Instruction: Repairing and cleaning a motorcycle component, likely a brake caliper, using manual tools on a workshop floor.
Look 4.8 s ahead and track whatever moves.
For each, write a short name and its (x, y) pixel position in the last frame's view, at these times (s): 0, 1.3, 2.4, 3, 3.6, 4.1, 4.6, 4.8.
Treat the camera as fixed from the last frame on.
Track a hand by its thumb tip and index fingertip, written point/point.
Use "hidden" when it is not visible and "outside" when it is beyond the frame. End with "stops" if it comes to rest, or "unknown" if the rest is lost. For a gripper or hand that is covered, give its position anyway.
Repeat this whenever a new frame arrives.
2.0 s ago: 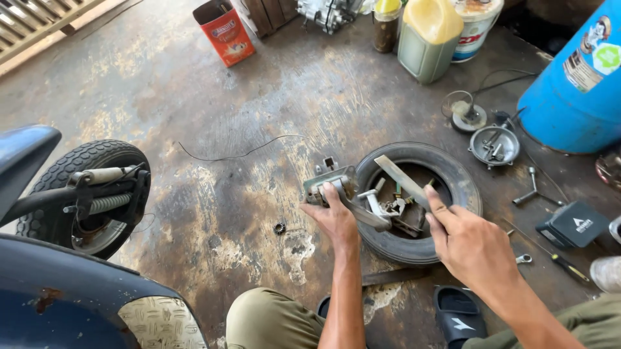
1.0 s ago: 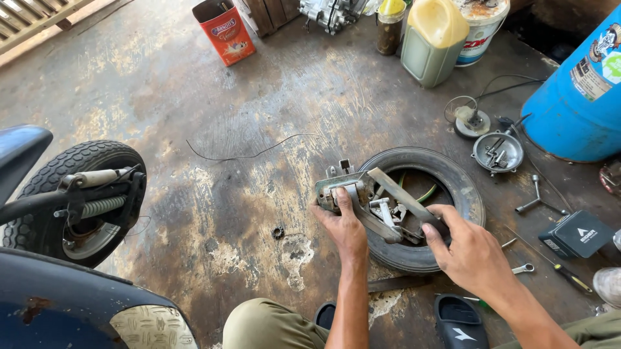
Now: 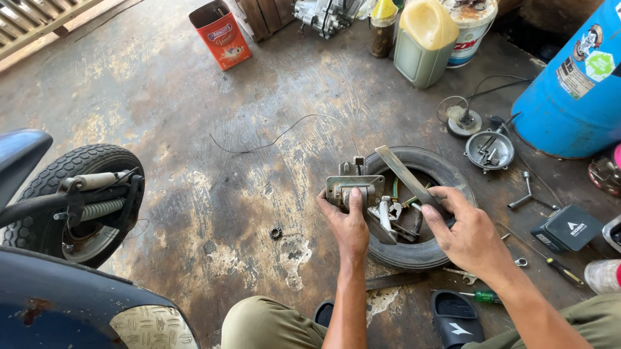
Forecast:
grey metal brake pedal assembly with cable: (355, 192) (374, 204) (380, 207) (379, 203) (381, 206) (383, 206) (385, 207) (378, 205)
flat file with yellow and black handle: (419, 190) (431, 209) (441, 213) (427, 208) (424, 208) (424, 205) (429, 207) (439, 213)
left hand: (356, 191)/(339, 185) (389, 208)/(365, 192) (392, 210)/(368, 196) (398, 205)/(370, 192) (397, 206)/(371, 193) stops
right hand: (428, 211)/(433, 194) (429, 215)/(427, 212) (437, 215)/(439, 213) (428, 214)/(425, 210) (424, 213)/(423, 210) (424, 212)/(424, 208) (429, 213)/(427, 209) (441, 219)/(439, 214)

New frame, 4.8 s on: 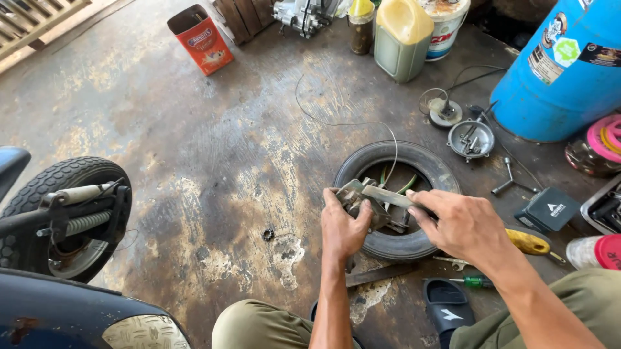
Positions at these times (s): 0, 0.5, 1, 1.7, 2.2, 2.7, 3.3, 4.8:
flat file with yellow and black handle: (415, 205) (405, 201) (403, 201) (415, 204) (414, 204) (424, 184) (422, 179) (414, 194)
left hand: (371, 204)/(350, 194) (373, 204)/(350, 192) (379, 204)/(355, 194) (371, 202)/(347, 192) (371, 205)/(349, 194) (369, 206)/(356, 193) (364, 199)/(346, 193) (348, 185)/(345, 185)
right hand: (417, 210)/(415, 205) (405, 206)/(403, 203) (400, 206)/(399, 201) (414, 208)/(413, 206) (413, 207)/(414, 208) (421, 192)/(420, 174) (419, 190)/(424, 174) (414, 204)/(407, 186)

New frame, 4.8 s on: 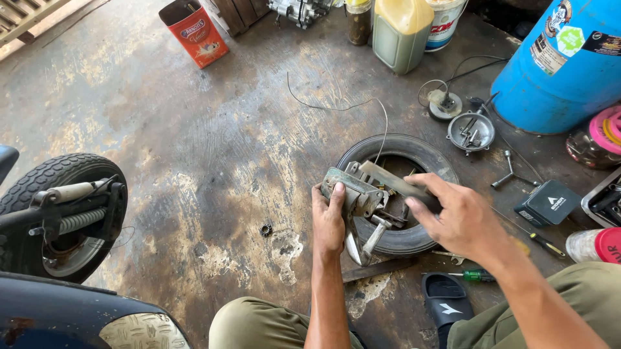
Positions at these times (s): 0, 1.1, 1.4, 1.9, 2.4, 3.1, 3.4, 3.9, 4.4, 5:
grey metal brake pedal assembly with cable: (351, 195) (334, 192) (334, 190) (334, 186) (343, 185) stops
flat file with yellow and black handle: (415, 193) (406, 203) (409, 216) (408, 196) (403, 202) (428, 230) (433, 230) (443, 230) stops
left hand: (347, 182)/(345, 183) (325, 185)/(320, 184) (322, 183)/(320, 182) (323, 184)/(316, 180) (330, 185)/(322, 177) (337, 186)/(324, 176) (338, 186)/(323, 175) (341, 184)/(329, 176) stops
right hand: (415, 203)/(408, 184) (414, 211)/(407, 197) (414, 218)/(409, 208) (400, 202)/(397, 189) (396, 204)/(393, 199) (385, 205)/(388, 205) (384, 206)/(386, 210) (386, 212)/(387, 212) (387, 208)/(388, 209) (390, 209)/(388, 203)

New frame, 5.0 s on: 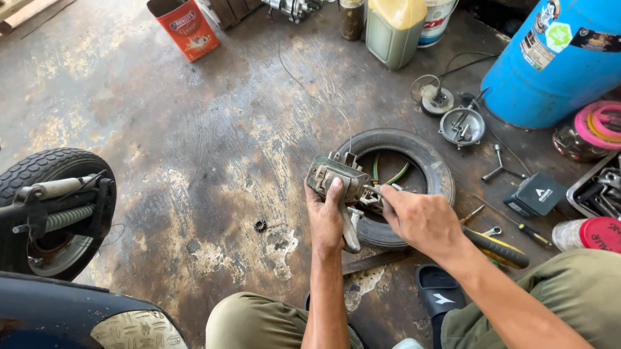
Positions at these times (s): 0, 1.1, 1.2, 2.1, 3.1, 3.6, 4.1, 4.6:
flat file with yellow and black handle: (439, 221) (440, 221) (437, 222) (438, 222) (439, 223) (397, 199) (396, 203) (391, 210)
right hand: (387, 200)/(384, 195) (384, 199)/(380, 193) (384, 204)/(381, 205) (384, 203)/(381, 203) (389, 202)/(387, 195) (388, 202)/(389, 201) (388, 207)/(379, 206) (386, 213)/(378, 211)

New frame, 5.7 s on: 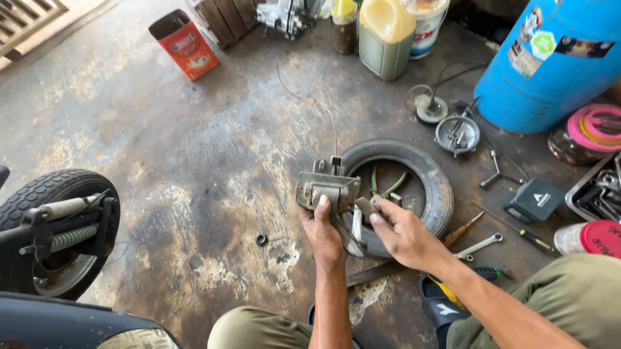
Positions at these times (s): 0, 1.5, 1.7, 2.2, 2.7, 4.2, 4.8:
grey metal brake pedal assembly with cable: (328, 191) (327, 196) (327, 196) (326, 198) (327, 197) (344, 199) (356, 201)
flat file with yellow and black handle: (379, 216) (378, 211) (379, 209) (376, 213) (379, 216) (401, 204) (408, 210)
left hand: (326, 197)/(305, 181) (324, 200)/(306, 187) (327, 199)/(306, 186) (324, 199)/(310, 188) (325, 200)/(307, 188) (352, 204)/(326, 183) (364, 211)/(347, 191)
right hand: (374, 218)/(367, 223) (373, 212)/(367, 216) (374, 209)/(368, 215) (373, 216)/(364, 217) (372, 215)/(361, 220) (387, 203)/(388, 193) (385, 205)/(390, 204)

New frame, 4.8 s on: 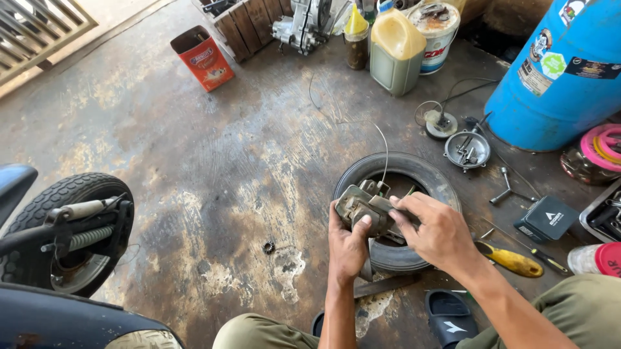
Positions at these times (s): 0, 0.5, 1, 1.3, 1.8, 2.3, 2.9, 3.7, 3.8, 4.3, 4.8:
grey metal brake pedal assembly with cable: (364, 208) (370, 214) (379, 224) (377, 230) (373, 235) (373, 232) (373, 232) (373, 231) (375, 234) (377, 235) (372, 232)
flat file with yellow and black handle: (415, 220) (435, 225) (457, 186) (450, 184) (442, 195) (444, 189) (450, 187) (446, 189) (438, 193) (439, 193) (455, 189)
left hand: (372, 219)/(356, 199) (383, 225)/(368, 204) (389, 237)/(377, 211) (387, 248)/(378, 221) (386, 251)/(377, 225) (384, 248)/(373, 221) (386, 246)/(375, 222) (385, 247)/(374, 221) (387, 247)/(375, 221) (389, 247)/(378, 222) (381, 244)/(372, 219)
right hand: (393, 214)/(398, 213) (385, 207)/(388, 207) (391, 201)/(395, 205) (391, 212)/(401, 211) (386, 217)/(393, 218) (388, 211)/(398, 214) (387, 208)/(398, 214) (388, 210)/(398, 215) (381, 215)/(391, 219) (379, 215)/(389, 221) (391, 208)/(403, 215)

